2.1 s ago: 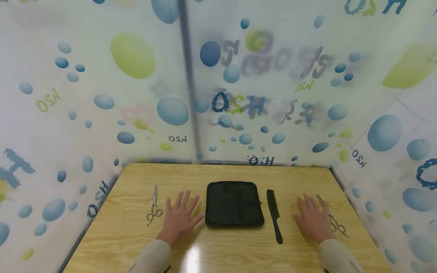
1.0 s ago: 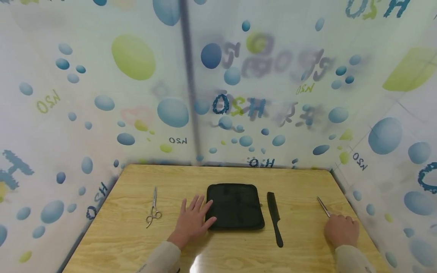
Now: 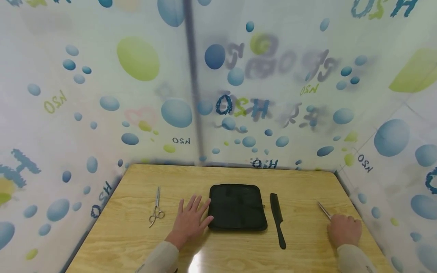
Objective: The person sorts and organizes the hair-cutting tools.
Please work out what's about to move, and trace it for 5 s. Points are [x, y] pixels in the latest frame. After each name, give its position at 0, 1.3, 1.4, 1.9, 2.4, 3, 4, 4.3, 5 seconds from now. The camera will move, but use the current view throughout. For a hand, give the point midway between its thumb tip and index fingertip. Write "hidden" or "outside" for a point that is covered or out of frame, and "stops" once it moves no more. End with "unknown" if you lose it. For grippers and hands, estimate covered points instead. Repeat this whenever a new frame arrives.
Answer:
silver thinning shears: [331, 219] [303, 206] [299, 206] [280, 202] [269, 202] [261, 201] [248, 202] [246, 203] [245, 204]
right hand: [331, 227] [303, 215] [299, 214] [281, 210] [267, 205] [257, 205] [246, 206] [244, 206] [242, 205]

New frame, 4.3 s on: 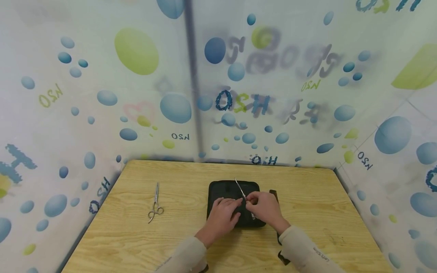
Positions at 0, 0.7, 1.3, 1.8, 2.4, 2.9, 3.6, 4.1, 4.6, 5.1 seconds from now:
silver thinning shears: [246, 200] [245, 201] [242, 198] [241, 199] [239, 200] [237, 201] [223, 198] [213, 195] [207, 194] [204, 194]
left hand: [238, 206] [239, 207] [239, 205] [239, 206] [235, 207] [233, 207] [218, 203] [206, 199] [200, 197] [196, 197]
right hand: [243, 203] [241, 202] [240, 201] [239, 201] [237, 203] [240, 204] [254, 203] [258, 203] [255, 204] [252, 208]

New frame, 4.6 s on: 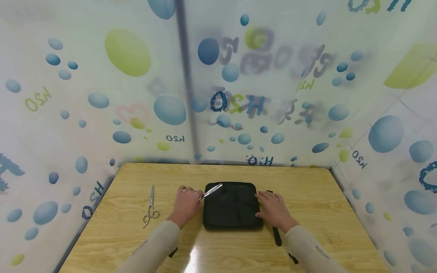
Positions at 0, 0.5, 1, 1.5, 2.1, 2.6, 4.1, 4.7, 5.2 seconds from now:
silver thinning shears: [203, 196] [200, 197] [200, 197] [201, 197] [200, 198] [203, 199] [208, 195] [211, 194] [213, 195]
right hand: [252, 205] [248, 209] [248, 211] [248, 215] stops

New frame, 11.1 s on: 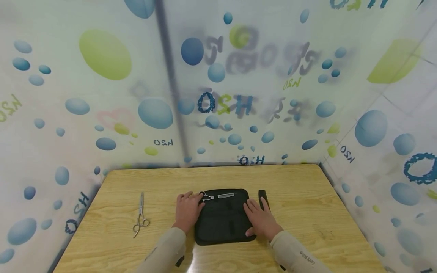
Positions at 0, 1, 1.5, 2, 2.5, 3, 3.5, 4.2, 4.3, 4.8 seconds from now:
left hand: [200, 199] [200, 200] [202, 201] [203, 200] [204, 200] [205, 200] [206, 200] stops

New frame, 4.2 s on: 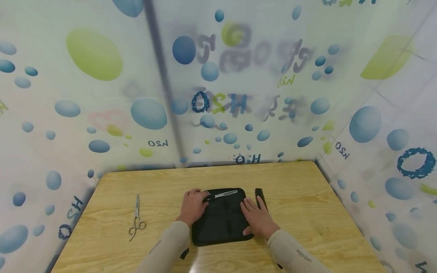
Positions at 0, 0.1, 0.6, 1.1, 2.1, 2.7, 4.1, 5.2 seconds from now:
left hand: [205, 199] [205, 199] [205, 199] [204, 198] [162, 198] [132, 211] [136, 219] [135, 219]

